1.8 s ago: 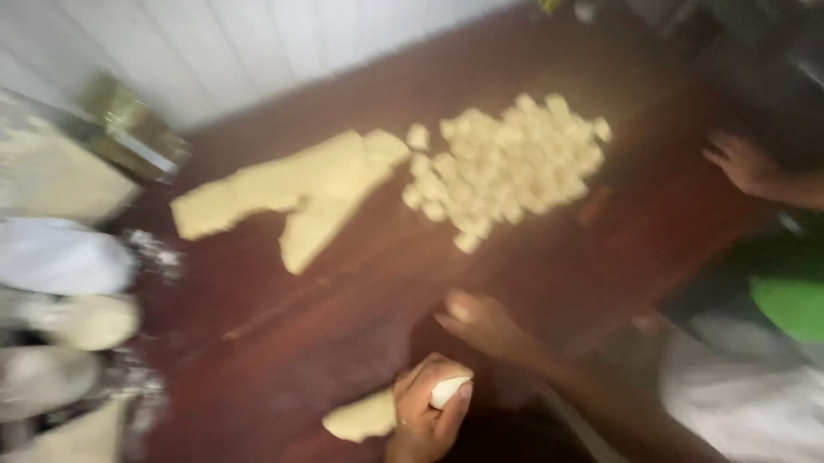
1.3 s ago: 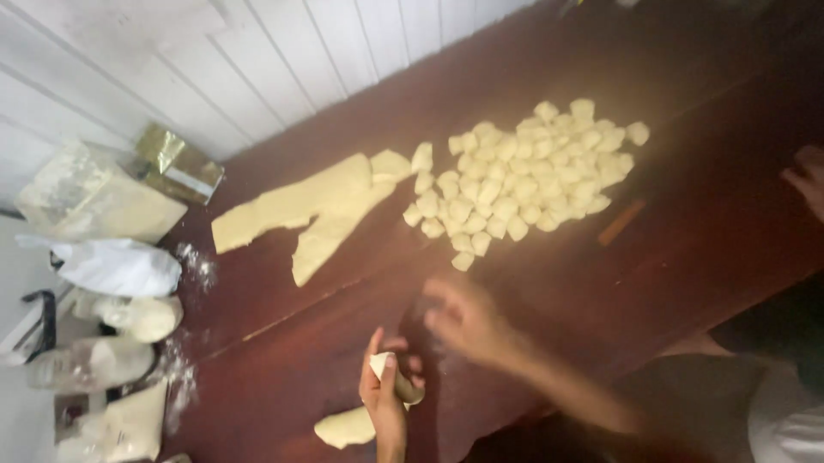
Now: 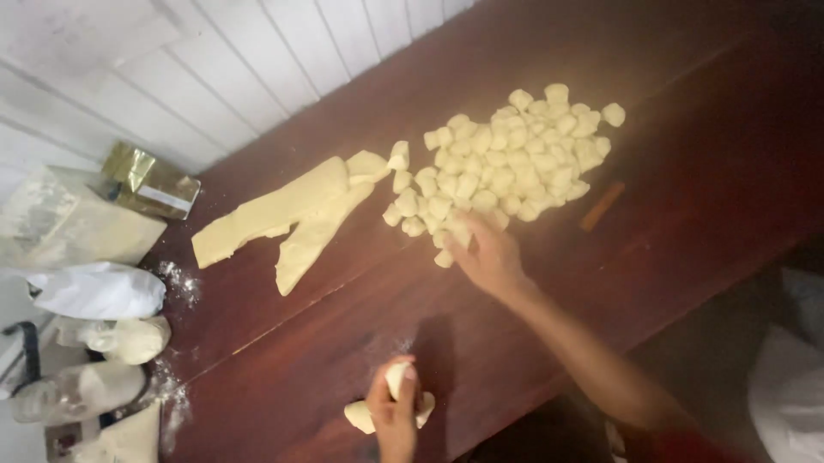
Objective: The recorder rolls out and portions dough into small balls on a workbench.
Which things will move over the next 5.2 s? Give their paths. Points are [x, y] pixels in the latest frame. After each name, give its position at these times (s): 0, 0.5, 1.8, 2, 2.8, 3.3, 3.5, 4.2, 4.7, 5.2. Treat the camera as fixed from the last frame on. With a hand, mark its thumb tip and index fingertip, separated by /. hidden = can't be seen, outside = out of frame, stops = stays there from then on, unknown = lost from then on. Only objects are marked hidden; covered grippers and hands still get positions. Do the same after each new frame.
rolled dough log: [393, 399] [396, 393] [379, 411] [384, 396] [408, 368] [366, 401] [355, 416] [461, 351] [471, 357] [461, 363]
left hand: [409, 370]/[413, 359] [403, 349]/[392, 309] [374, 367]/[378, 340] [403, 341]/[403, 309] [437, 362]/[427, 336] [415, 390]/[410, 373] [409, 412]/[409, 399] [516, 345]/[495, 301] [447, 390]/[443, 360] [471, 401]/[453, 362]
right hand: [445, 245]/[453, 227] [401, 363]/[395, 334] [407, 311]/[412, 283] [410, 377]/[406, 340] [420, 368]/[412, 332] [390, 393]/[401, 367] [388, 398]/[402, 384] [482, 250]/[481, 214] [511, 337]/[499, 318] [452, 383]/[448, 340]

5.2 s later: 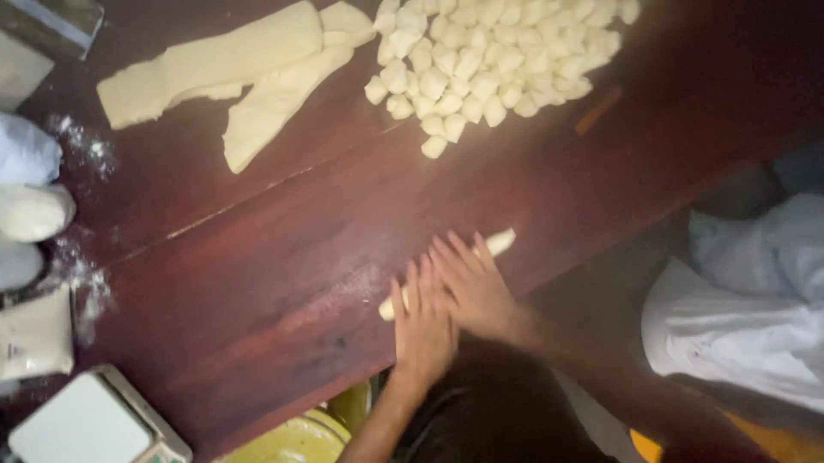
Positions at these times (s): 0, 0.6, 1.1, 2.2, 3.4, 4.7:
rolled dough log: [447, 274] [444, 240] [450, 276] [464, 264] [400, 282] [432, 246]
left hand: [454, 311]/[439, 273] [466, 242]/[417, 197] [439, 318]/[421, 282] [516, 245]/[499, 213] [403, 282]/[404, 272] [454, 251]/[446, 222]
right hand: [436, 293]/[435, 251] [418, 235]/[413, 180] [430, 320]/[431, 277] [526, 229]/[528, 204] [474, 132]/[480, 117] [424, 243]/[435, 224]

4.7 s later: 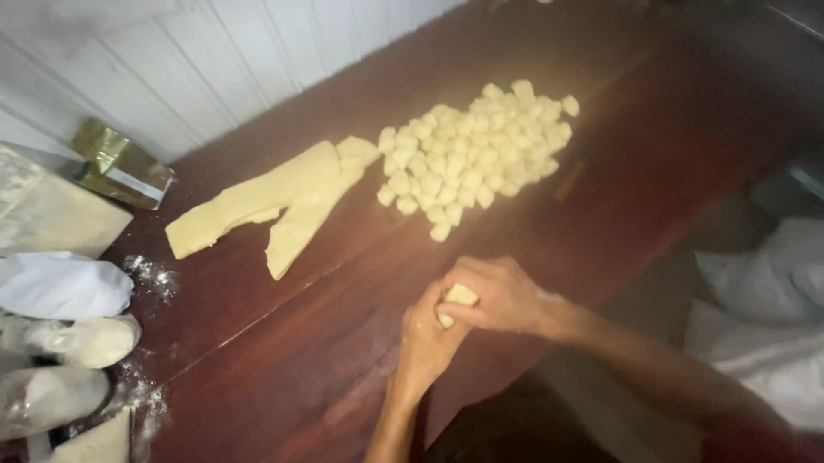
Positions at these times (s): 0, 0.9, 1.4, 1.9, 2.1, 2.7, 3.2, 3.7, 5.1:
rolled dough log: [453, 306] [416, 348] [449, 315] [498, 313] [490, 348] [378, 414] [444, 304] [445, 355] [487, 429]
small dough piece: hidden hidden hidden [500, 273] [479, 245] hidden hidden hidden hidden
left hand: [474, 307]/[461, 283] [427, 330]/[409, 302] [459, 330]/[446, 280] [511, 310]/[506, 310] [496, 327]/[496, 323] [368, 389]/[360, 365] [455, 320]/[440, 291] [446, 343]/[444, 338] [486, 420]/[478, 399]
right hand: [446, 305]/[452, 286] [440, 281]/[431, 251] [442, 319]/[443, 288] [474, 274]/[480, 267] [462, 246]/[466, 234] [416, 277]/[416, 255] [439, 306]/[434, 284] [425, 308]/[430, 300] [426, 313]/[436, 300]

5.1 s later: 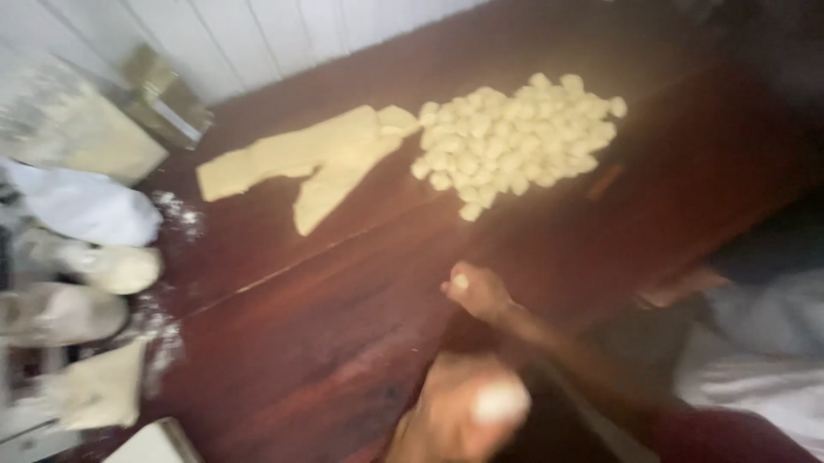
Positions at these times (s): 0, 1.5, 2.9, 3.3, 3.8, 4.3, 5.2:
rolled dough log: [496, 403] [427, 337] [429, 290] [469, 289] [369, 302] [422, 289] [425, 346]
left hand: [496, 394]/[492, 374] [445, 351]/[434, 335] [435, 297]/[430, 283] [477, 294]/[476, 290] [335, 298]/[362, 269] [396, 296]/[403, 268] [434, 359]/[438, 364]
right hand: [441, 294]/[452, 284] [459, 278]/[471, 263] [422, 296]/[424, 274] [460, 272]/[467, 270] [470, 209]/[470, 199] [413, 303]/[412, 285] [425, 341]/[435, 332]

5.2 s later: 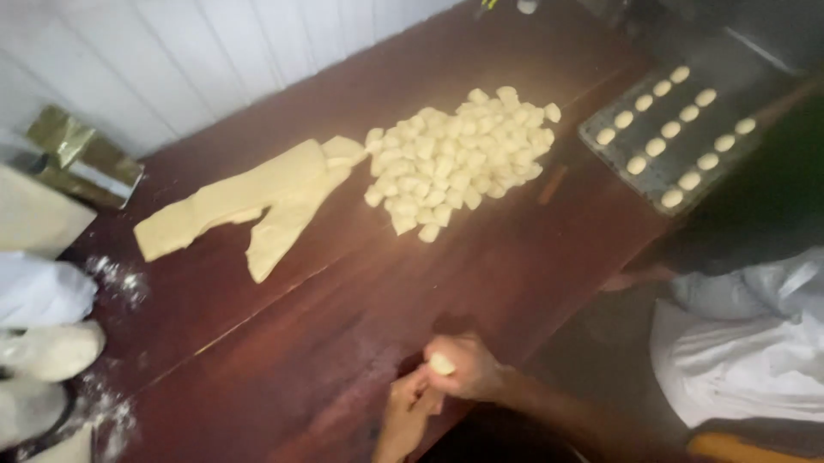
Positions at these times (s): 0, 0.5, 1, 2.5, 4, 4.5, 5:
rolled dough log: [430, 376] [390, 408] outside [116, 263] [131, 344] [128, 401] hidden
long flat dough strip: [232, 197] [232, 197] [232, 197] [184, 233] [90, 320] [83, 358] [214, 396]
small dough piece: [442, 364] [484, 339] [574, 244] hidden hidden hidden hidden
left hand: [441, 386]/[446, 390] [396, 418]/[400, 411] outside [147, 260]/[121, 264] [117, 375]/[131, 336] [87, 459]/[145, 388] unknown
right hand: [429, 371]/[437, 360] [469, 342]/[477, 334] [586, 213]/[568, 238] [283, 175]/[303, 152] [190, 277]/[191, 265] [211, 301]/[211, 290] [316, 343]/[301, 338]

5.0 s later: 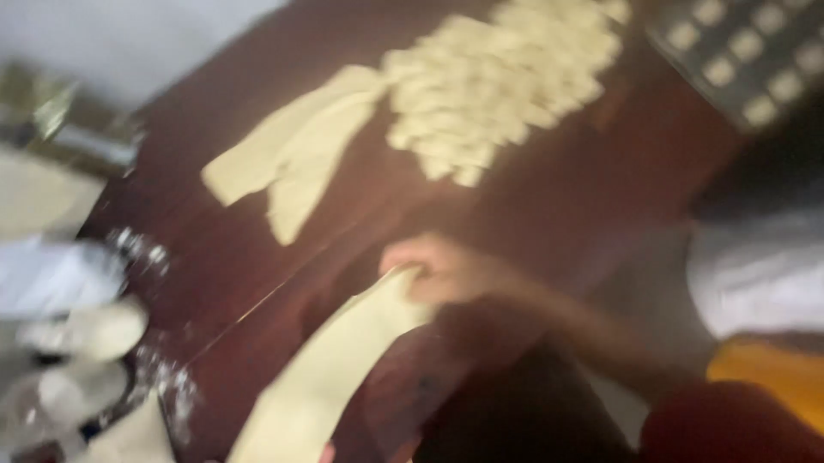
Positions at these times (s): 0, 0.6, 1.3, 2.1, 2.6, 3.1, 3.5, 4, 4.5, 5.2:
long flat dough strip: [322, 373] [571, 300] [563, 392] [631, 316] [527, 370] [592, 321] [652, 269] [574, 332] [607, 337] [731, 249]
right hand: [410, 297]/[391, 289] [639, 251]/[642, 232] [631, 278]/[654, 263] [488, 392]/[467, 347] [453, 413]/[434, 362] [468, 396]/[447, 359] [499, 365]/[475, 321] [490, 356]/[485, 315] [552, 314]/[564, 270] [582, 300]/[577, 261]

